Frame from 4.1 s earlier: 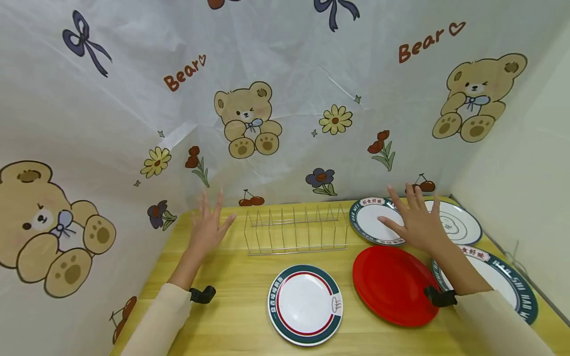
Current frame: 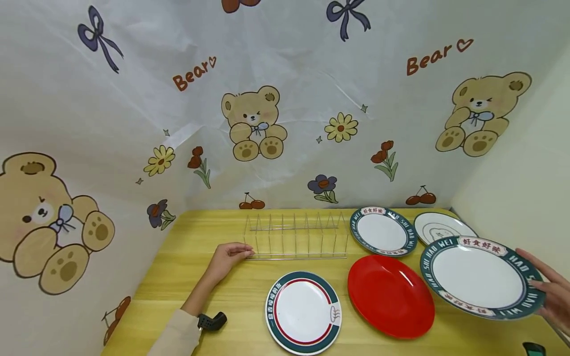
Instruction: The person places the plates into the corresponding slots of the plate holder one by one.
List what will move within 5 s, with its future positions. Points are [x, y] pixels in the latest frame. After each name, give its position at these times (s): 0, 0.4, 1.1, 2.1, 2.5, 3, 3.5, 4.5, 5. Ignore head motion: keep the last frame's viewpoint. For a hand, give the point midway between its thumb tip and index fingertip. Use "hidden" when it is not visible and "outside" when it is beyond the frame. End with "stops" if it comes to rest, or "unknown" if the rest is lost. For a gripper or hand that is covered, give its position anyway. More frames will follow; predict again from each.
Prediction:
large green-rimmed plate with lettering: [481, 277] [444, 250] [386, 226] [325, 221] [302, 215] [286, 214] [273, 217] [266, 214] [264, 221]
right hand: [528, 265] [490, 237] [429, 213] [353, 205] [326, 199] [302, 199] [283, 204] [263, 208] [261, 214]

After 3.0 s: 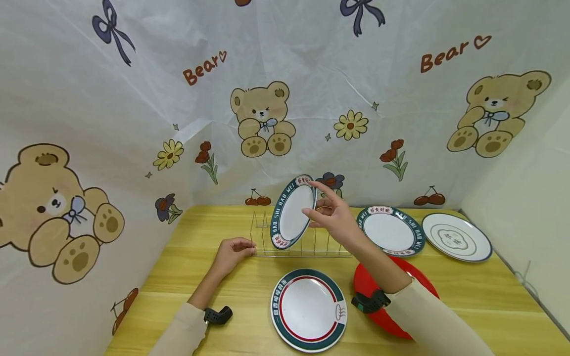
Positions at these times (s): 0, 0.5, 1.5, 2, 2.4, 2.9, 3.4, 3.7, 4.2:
large green-rimmed plate with lettering: [293, 212] [280, 214] [273, 211] [271, 218] stops
right hand: [311, 197] [291, 201] [270, 205] [269, 211] [276, 214] [315, 214] [378, 198] [412, 193] [474, 207]

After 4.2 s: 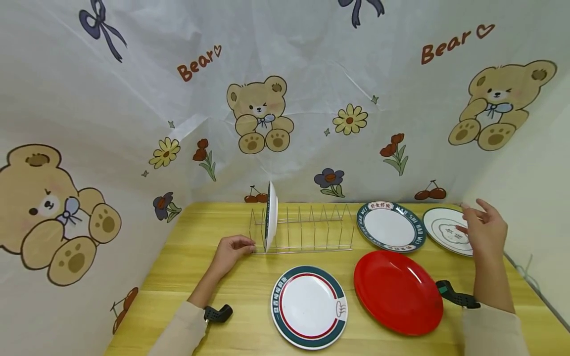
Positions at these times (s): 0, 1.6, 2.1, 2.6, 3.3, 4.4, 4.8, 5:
white plate with flower outline: [452, 231] [459, 234] [462, 233] [456, 223] [433, 202] [403, 195] [384, 198] [376, 200]
right hand: [476, 202] [500, 248] [496, 242] [495, 224] [475, 199] [443, 189] [421, 191] [410, 193]

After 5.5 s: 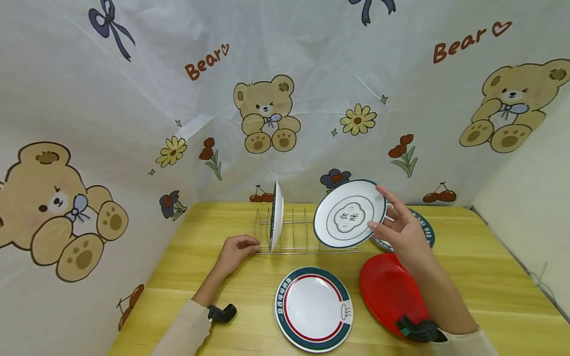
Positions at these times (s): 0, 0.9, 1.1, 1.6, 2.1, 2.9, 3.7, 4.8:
white plate with flower outline: [350, 214] [307, 208] [301, 209] [291, 215] stops
right hand: [379, 205] [321, 200] [312, 202] [295, 210] [290, 215] [328, 210] [404, 236] [426, 266]

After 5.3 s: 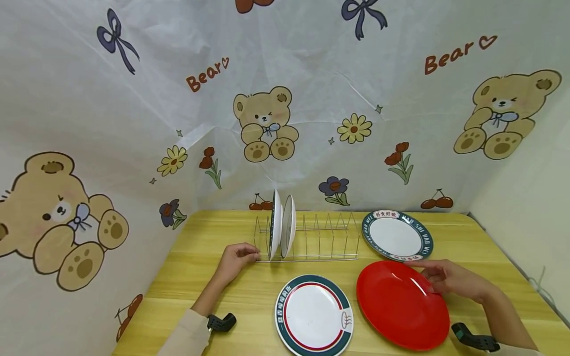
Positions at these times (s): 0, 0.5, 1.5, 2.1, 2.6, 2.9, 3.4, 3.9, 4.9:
red plate: [403, 305] [392, 306] [396, 308] [399, 291] [389, 264] [382, 249] [364, 228] [341, 216] [311, 211]
right hand: [422, 278] [418, 279] [416, 279] [421, 261] [422, 243] [420, 233] [402, 217] [369, 208] [321, 216]

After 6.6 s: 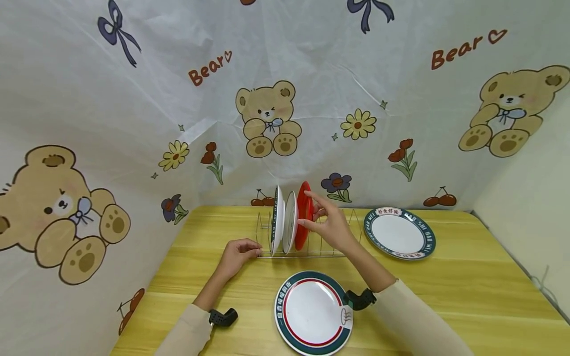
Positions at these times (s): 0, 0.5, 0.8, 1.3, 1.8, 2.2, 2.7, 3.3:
right hand: [306, 207] [309, 212] [320, 213] [346, 213] [388, 198] [417, 199] [435, 208] [438, 221]

